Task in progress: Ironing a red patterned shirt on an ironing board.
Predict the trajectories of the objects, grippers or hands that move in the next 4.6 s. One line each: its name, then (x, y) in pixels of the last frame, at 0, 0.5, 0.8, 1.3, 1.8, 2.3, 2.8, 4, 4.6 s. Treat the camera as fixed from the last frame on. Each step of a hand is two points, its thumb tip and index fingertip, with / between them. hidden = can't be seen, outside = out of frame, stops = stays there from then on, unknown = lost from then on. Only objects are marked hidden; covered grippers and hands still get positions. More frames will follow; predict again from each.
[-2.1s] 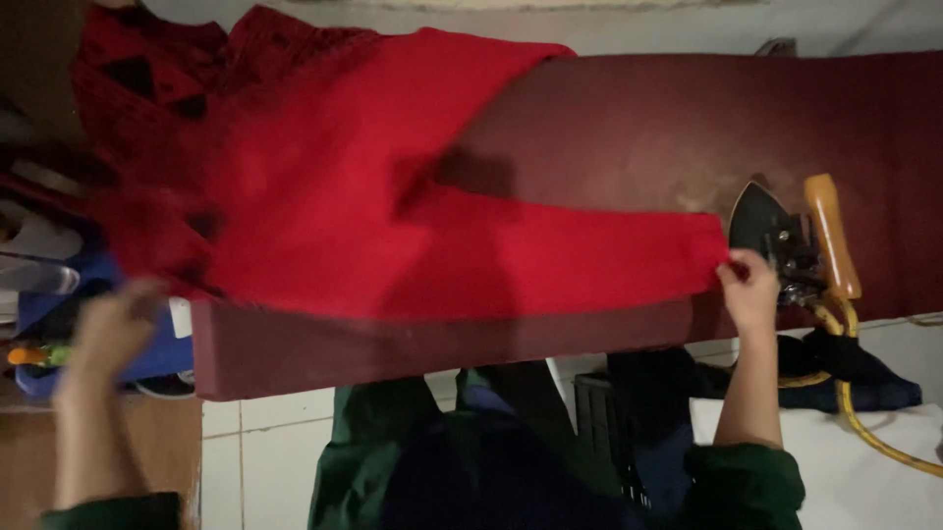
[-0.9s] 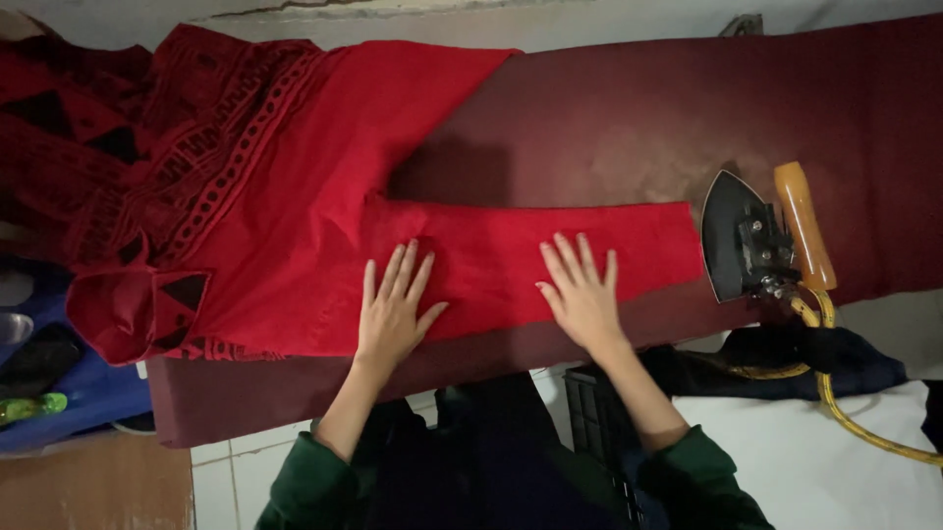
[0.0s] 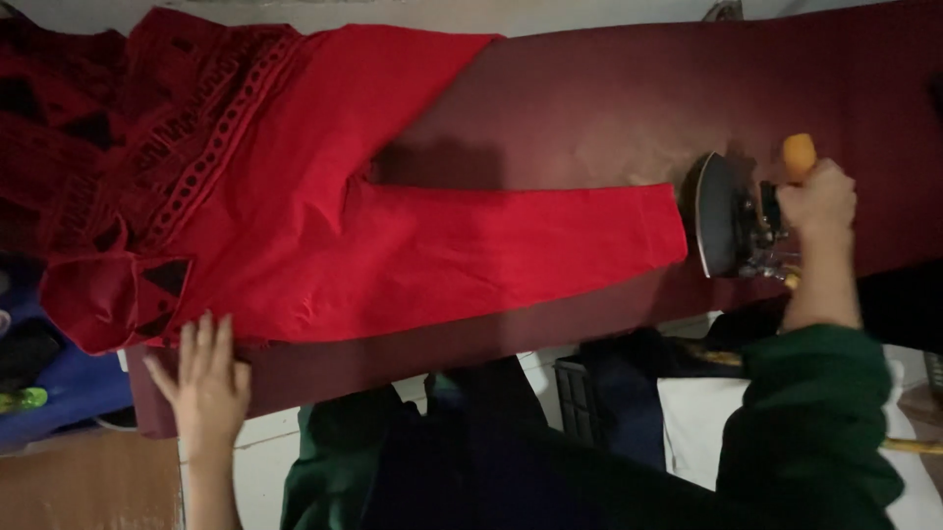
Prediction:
red patterned shirt: (258, 169) (265, 179) (268, 177) (265, 179) (256, 184) (250, 203) (241, 199) (241, 199) (234, 203)
iron with wooden handle: (748, 213) (627, 264) (531, 295) (640, 252) (603, 285) (395, 309) (261, 333) (647, 255) (723, 236)
left hand: (237, 362)/(225, 317) (182, 377)/(184, 343) (180, 392)/(181, 347) (172, 390)/(181, 347) (123, 356)/(118, 354) (86, 360)/(92, 360) (68, 372)/(65, 367) (149, 432)/(150, 420) (278, 372)/(275, 359)
right hand: (780, 190)/(812, 175) (621, 241)/(665, 235) (503, 313)/(540, 294) (642, 221)/(661, 213) (598, 279)/(607, 262) (395, 318)/(422, 301) (251, 349)/(263, 325) (673, 218)/(695, 216) (742, 214)/(792, 200)

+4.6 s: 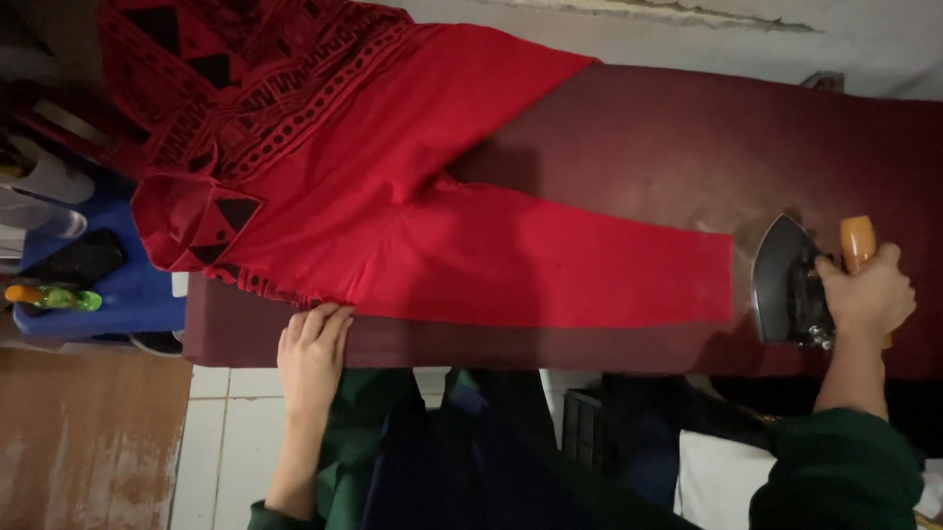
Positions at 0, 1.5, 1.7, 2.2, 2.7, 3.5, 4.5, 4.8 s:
red patterned shirt: (339, 155) (390, 230) (399, 203) (446, 69) (433, 34) (471, 192) (455, 186) (458, 199)
iron with wooden handle: (807, 283) (787, 272) stops
right hand: (819, 267)/(876, 263) (792, 251)/(801, 233) unknown

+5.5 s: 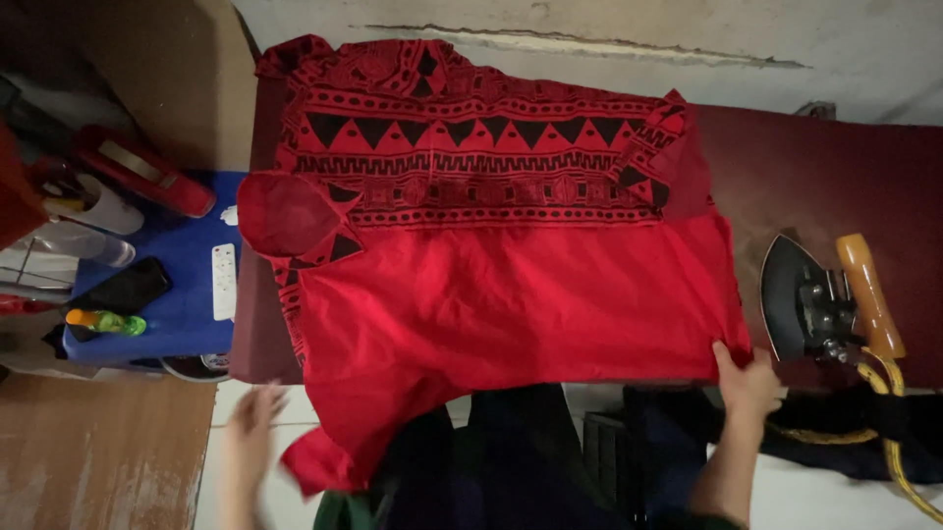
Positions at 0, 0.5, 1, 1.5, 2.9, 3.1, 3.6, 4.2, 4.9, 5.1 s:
red patterned shirt: (494, 233) (489, 266) (464, 265) (467, 262) (464, 225) (471, 233) stops
left hand: (269, 399)/(272, 395) (302, 440)/(291, 436) (273, 157)/(245, 148) (278, 89)/(276, 107) (410, 174)/(380, 117) (426, 196)/(392, 139) (411, 145)/(403, 147) (412, 144)/(419, 148) (403, 156)/(399, 133) (394, 174)/(385, 148)
right hand: (721, 344)/(752, 347) (736, 385)/(761, 384) (642, 208)/(659, 195) (659, 97)/(677, 99) (645, 150)/(663, 123) (704, 170)/(737, 151) (675, 180)/(689, 165) (581, 228)/(572, 220) (561, 226)/(560, 215) (629, 238)/(617, 235)

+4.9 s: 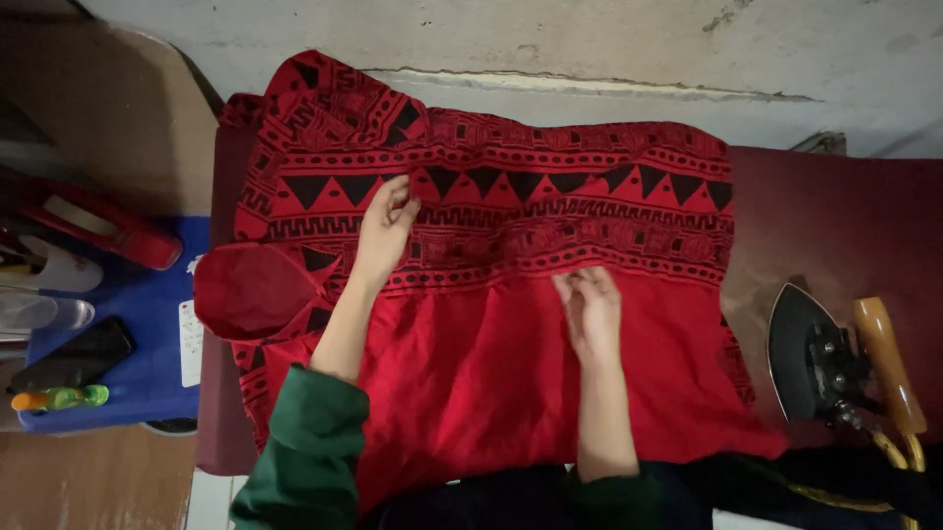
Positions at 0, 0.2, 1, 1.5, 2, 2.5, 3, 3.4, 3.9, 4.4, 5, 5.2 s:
red patterned shirt: (486, 287) (488, 289) (479, 288) (476, 279) (479, 298) (482, 293) (482, 296) (483, 298) (484, 305) (482, 306) (472, 307) (479, 303)
left hand: (414, 203)/(410, 178) (404, 222)/(395, 193) (628, 284)/(624, 243) (646, 342)/(673, 299) (417, 236)/(387, 205) (426, 252)/(432, 224) (426, 249)/(392, 202) (387, 249)/(359, 227) (384, 244)/(381, 236) (377, 245)/(374, 233) (310, 234)/(310, 225) (308, 228)/(305, 216)
right hand: (581, 277)/(580, 266) (652, 290)/(639, 286) (701, 246)/(684, 253) (691, 182)/(680, 187) (678, 229)/(667, 231) (664, 262)/(656, 262) (666, 296)/(662, 295) (703, 347)/(702, 346) (707, 338)/(700, 308) (427, 243)/(392, 233) (460, 243)/(438, 238) (454, 259)/(440, 249)

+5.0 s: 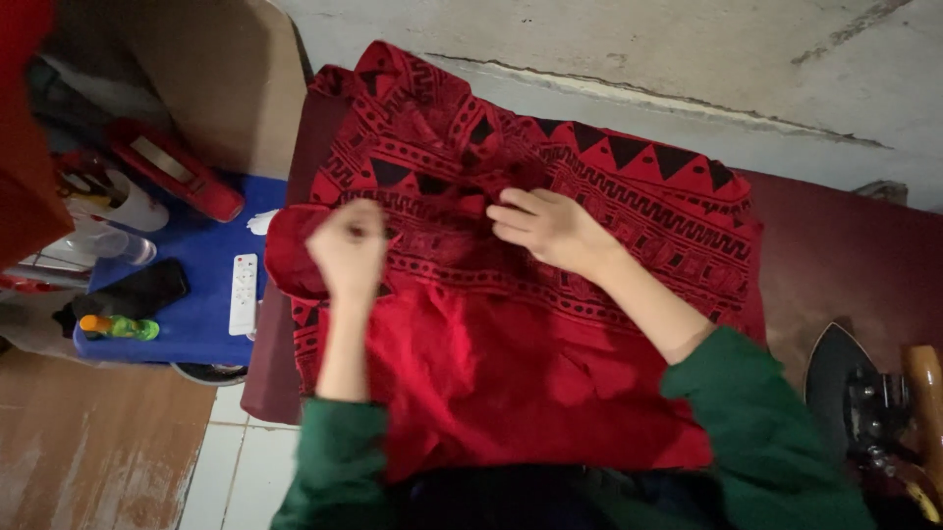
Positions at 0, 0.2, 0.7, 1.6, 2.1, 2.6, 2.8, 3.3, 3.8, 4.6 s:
red patterned shirt: (516, 302) (521, 299) (518, 299) (523, 289) (513, 278) (519, 313) (511, 324) (520, 304) (531, 291) (525, 270)
left hand: (380, 211)/(380, 202) (380, 204)/(378, 193) (439, 213)/(436, 207) (373, 192)/(393, 179) (357, 184)/(356, 149) (320, 201)/(325, 188) (328, 214)/(330, 198) (237, 193)/(249, 213) (344, 22)/(331, 16) (322, 399)/(289, 389)
right hand: (522, 236)/(503, 228) (513, 252)/(502, 240) (469, 244)/(466, 242) (525, 219)/(535, 227) (500, 185)/(506, 163) (511, 290)/(510, 287) (509, 306)/(506, 300) (771, 209)/(775, 191) (822, 154)/(819, 150) (766, 424)/(787, 422)

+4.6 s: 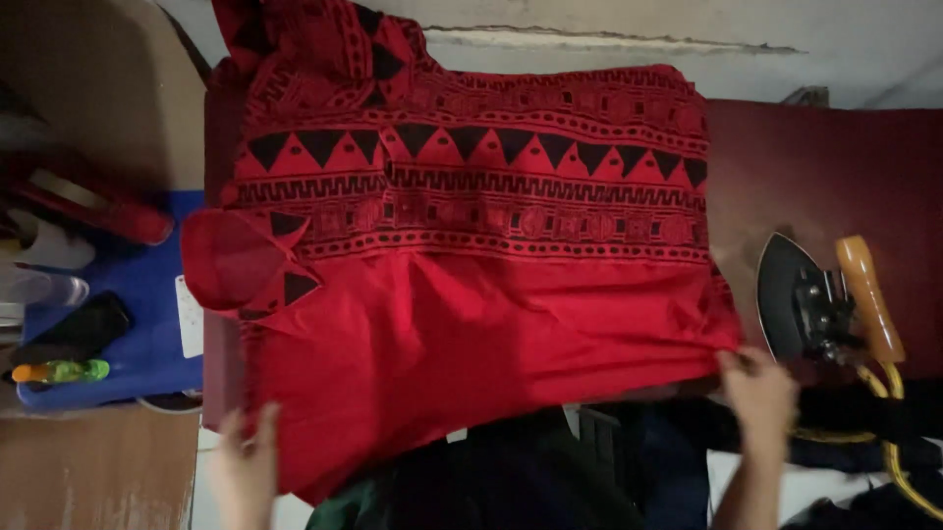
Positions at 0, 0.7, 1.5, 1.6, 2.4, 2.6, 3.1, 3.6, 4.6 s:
red patterned shirt: (471, 253) (465, 282) (475, 281) (475, 281) (457, 266) (462, 269) (473, 257) (471, 249) (487, 64)
left hand: (280, 417)/(246, 413) (368, 223)/(363, 208) (278, 156)/(271, 157) (270, 152)/(226, 135) (365, 345)/(342, 308) (289, 397)/(275, 381) (335, 464)/(328, 480) (313, 458)/(311, 483) (115, 87)/(63, 122)
right hand: (719, 360)/(739, 354) (701, 273)/(720, 263) (703, 170)/(710, 175) (682, 158)/(705, 158) (640, 275)/(643, 252) (736, 313)/(743, 300) (748, 380)/(749, 372) (739, 378)/(743, 374) outside

